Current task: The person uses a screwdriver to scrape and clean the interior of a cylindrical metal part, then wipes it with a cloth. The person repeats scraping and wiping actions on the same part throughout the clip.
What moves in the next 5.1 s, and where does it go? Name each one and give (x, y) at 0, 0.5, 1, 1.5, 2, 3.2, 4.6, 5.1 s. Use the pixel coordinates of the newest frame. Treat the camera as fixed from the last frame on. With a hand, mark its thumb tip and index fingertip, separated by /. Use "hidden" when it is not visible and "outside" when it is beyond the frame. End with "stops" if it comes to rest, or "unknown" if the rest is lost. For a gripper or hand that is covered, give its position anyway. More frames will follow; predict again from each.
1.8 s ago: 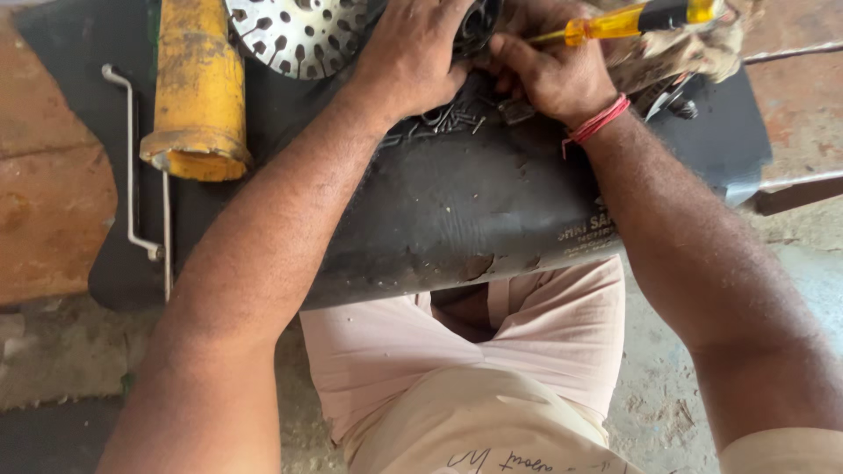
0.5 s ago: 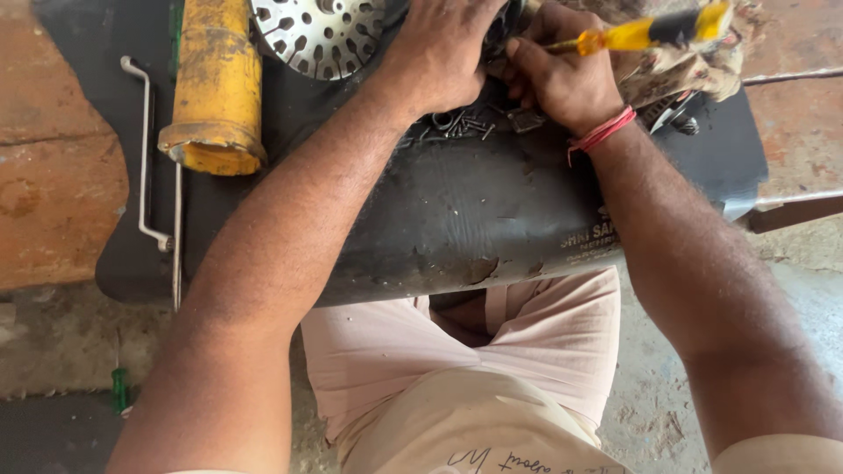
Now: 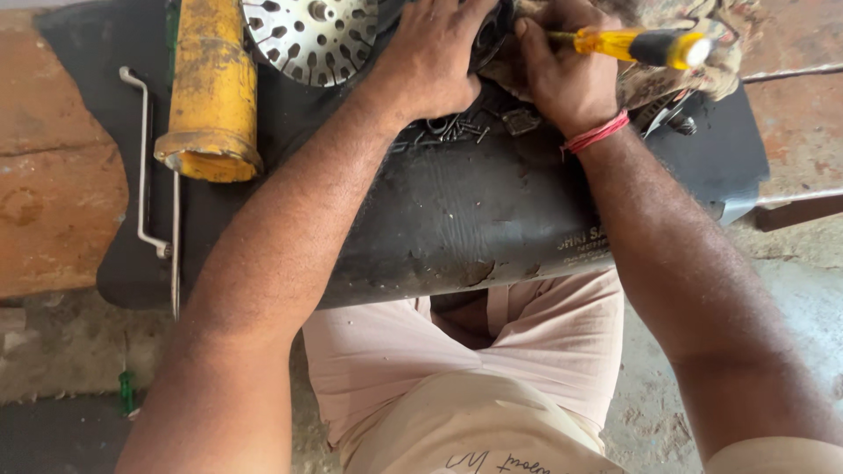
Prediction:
yellow and black screwdriver: (609, 42) (616, 29) (655, 53) (639, 54) (651, 58) (619, 64) (613, 78) (625, 48)
cylindrical metal housing: (493, 26) (481, 32) (470, 37) (476, 34) (463, 20) (493, 39) (491, 30) (482, 24)
dirty patterned cloth: (661, 72) (667, 59) (673, 38) (663, 36) (663, 40) (664, 36) (653, 39) (658, 73)
right hand: (522, 24)/(532, 31) (520, 42)/(524, 52) (564, 7)/(560, 10) (556, 6)/(557, 13) (569, 17)/(571, 5) (539, 52)/(537, 48) (515, 50)/(520, 55) (534, 33)/(531, 43)

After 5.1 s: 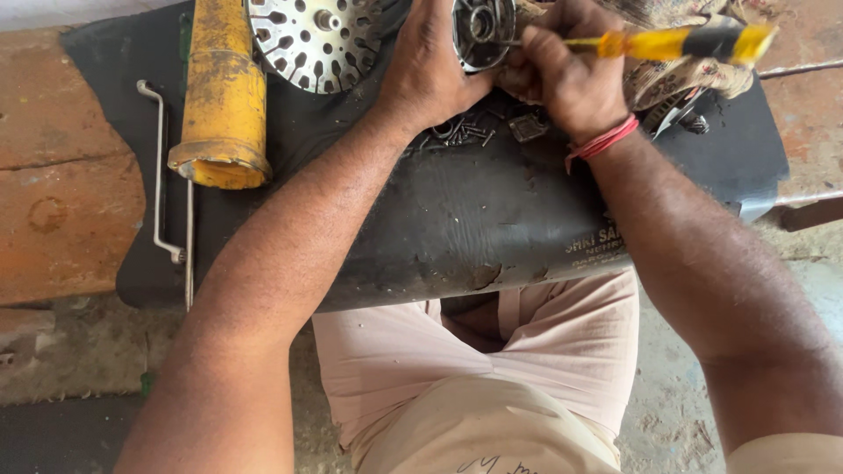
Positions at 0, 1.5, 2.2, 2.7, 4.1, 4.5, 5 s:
yellow and black screwdriver: (627, 45) (618, 54) (620, 49) (624, 46) (609, 73) (621, 50) (636, 28)
dirty patterned cloth: (661, 68) (657, 76) (657, 73) (660, 75) (649, 39) (656, 75) (669, 62)
right hand: (534, 33)/(531, 43) (515, 58)/(518, 64) (517, 48)/(522, 54) (522, 28)/(524, 49) (502, 50)/(512, 59) (516, 42)/(518, 56) (528, 29)/(521, 48)

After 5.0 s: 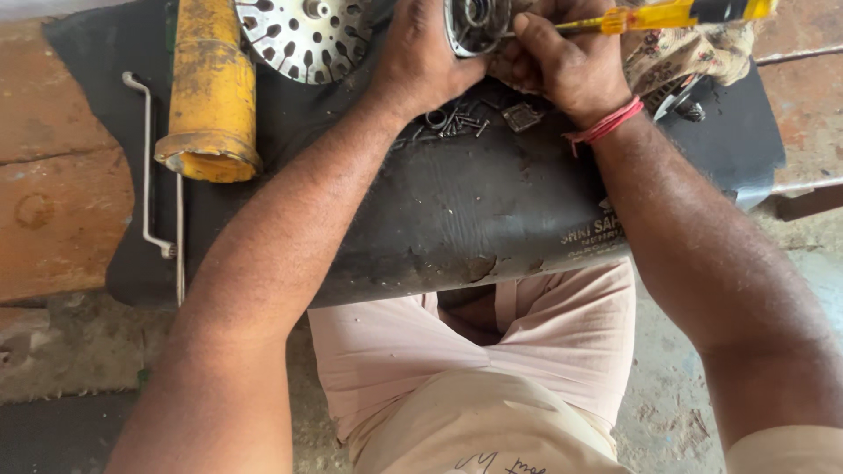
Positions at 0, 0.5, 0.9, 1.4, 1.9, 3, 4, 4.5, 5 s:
yellow and black screwdriver: (632, 18) (628, 24) (616, 19) (621, 14) (621, 11) (619, 21) (619, 28) (623, 35) (623, 48)
cylindrical metal housing: (477, 17) (480, 22) (491, 29) (488, 31) (490, 32) (493, 35) (488, 35) (477, 16) (472, 38)
dirty patterned cloth: (665, 53) (664, 51) (666, 49) (662, 46) (665, 47) (662, 51) (668, 58) (659, 59) (662, 20)
left hand: (482, 54)/outside (487, 66)/outside (490, 73)/outside (491, 72)/outside (485, 76)/outside (489, 78)/outside (495, 77)/outside (499, 49)/outside (480, 100)/outside
right hand: (523, 20)/(515, 39) (510, 29)/(513, 47) (511, 31)/(509, 39) (514, 27)/(519, 38) (515, 32)/(518, 42) (514, 37)/(511, 53) (509, 40)/(512, 51) (511, 26)/(519, 43) (517, 34)/(529, 43)

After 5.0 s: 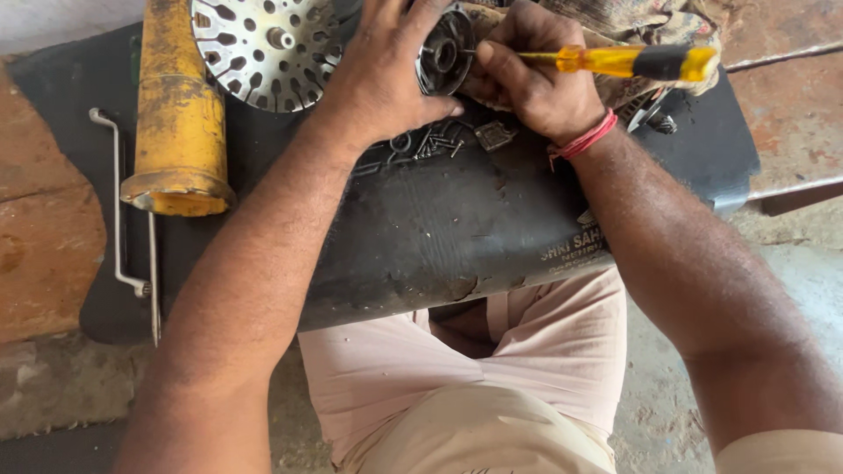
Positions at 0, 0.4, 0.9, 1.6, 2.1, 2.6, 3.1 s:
yellow and black screwdriver: (593, 59) (577, 67) (581, 42) (578, 40) (583, 39) (589, 47) (574, 51)
dirty patterned cloth: (630, 30) (614, 36) (631, 65) (627, 65) (633, 66) stops
right hand: (487, 49)/(500, 57) (482, 60)/(493, 65) (473, 68)/(474, 77) (478, 45)/(484, 65) (479, 47)/(477, 61) (484, 42)/(486, 62) (472, 57)/(480, 75)

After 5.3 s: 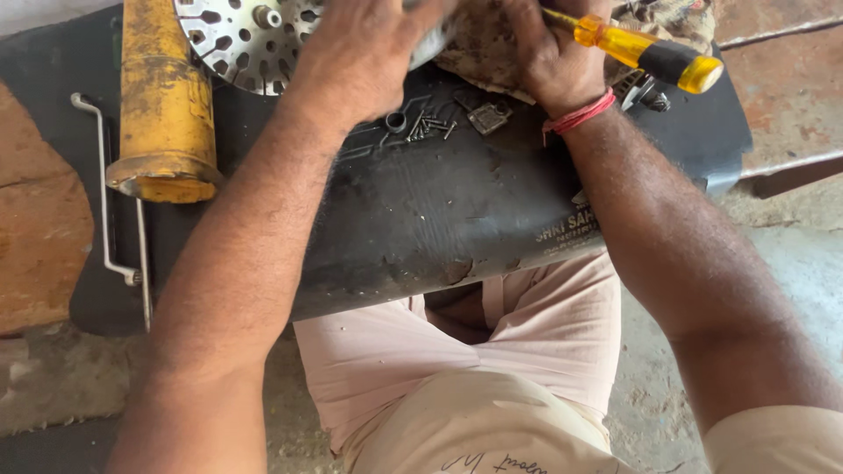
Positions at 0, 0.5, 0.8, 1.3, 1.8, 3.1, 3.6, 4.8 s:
yellow and black screwdriver: (611, 39) (611, 37) (611, 45) (557, 45) (558, 26) (559, 30) (561, 32) (565, 34)
cylindrical metal housing: (427, 37) (392, 3) (429, 26) (429, 32) (427, 34) (416, 42) (422, 35) (425, 41)
dirty patterned cloth: (619, 24) (622, 19) (625, 14) (591, 7) (610, 45) (616, 47) (619, 52) (618, 54)
left hand: (390, 49)/outside (425, 45)/outside (439, 85)/outside (431, 86)/outside (430, 90)/outside (427, 98)/outside (439, 92)/outside (438, 95)/outside
right hand: outside (508, 1)/outside (511, 26)/(518, 4) (459, 53)/(470, 45) (454, 46)/(469, 48) (461, 54)/(467, 48) (467, 43)/(478, 39) (468, 41)/(480, 43)

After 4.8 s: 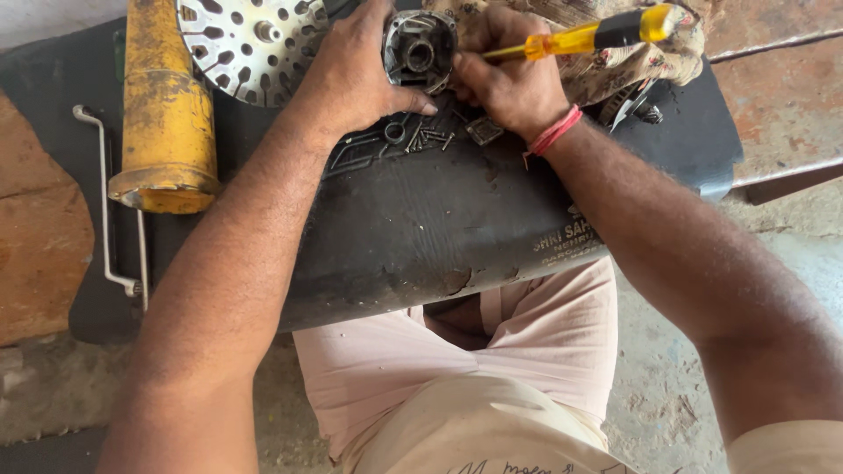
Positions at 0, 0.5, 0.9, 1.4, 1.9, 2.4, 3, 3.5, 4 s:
dirty patterned cloth: (609, 63) (605, 69) (610, 63) (606, 72) (604, 29) (610, 66) (606, 63) (608, 73) (608, 74)

